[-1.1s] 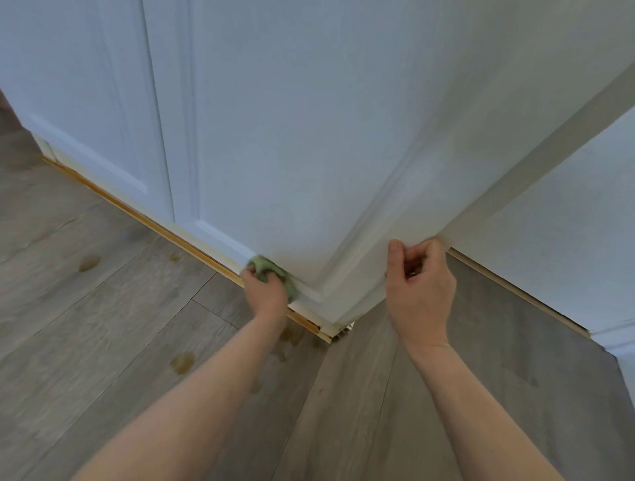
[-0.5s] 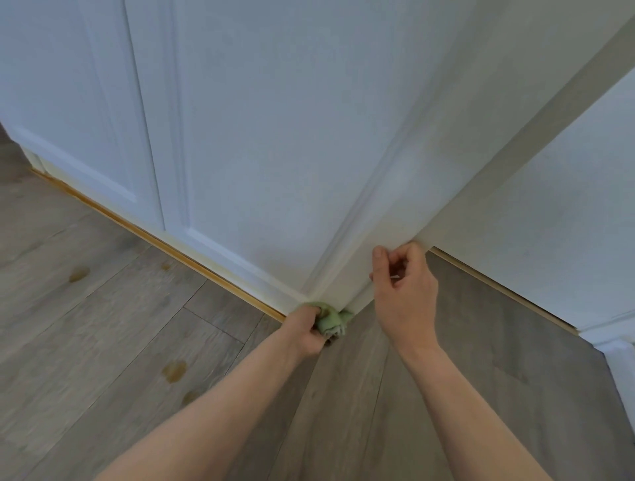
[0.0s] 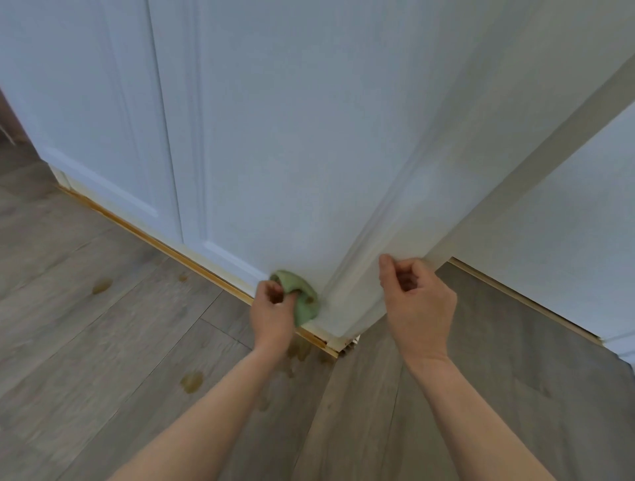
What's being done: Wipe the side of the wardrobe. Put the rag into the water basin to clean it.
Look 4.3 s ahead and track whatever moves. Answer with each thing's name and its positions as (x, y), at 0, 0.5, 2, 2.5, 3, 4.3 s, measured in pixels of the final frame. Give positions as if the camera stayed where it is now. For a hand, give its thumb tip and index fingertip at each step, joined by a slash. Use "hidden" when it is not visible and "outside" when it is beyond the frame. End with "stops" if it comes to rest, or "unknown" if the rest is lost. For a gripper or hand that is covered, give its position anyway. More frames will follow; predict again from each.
green rag: (297, 295) (251, 262) (247, 226) hidden hidden outside
left hand: (293, 292)/(286, 292) (257, 266)/(248, 258) (225, 231)/(237, 210) unknown
right hand: (386, 257)/(386, 272) (350, 254)/(351, 284) (340, 229)/(321, 239) unknown

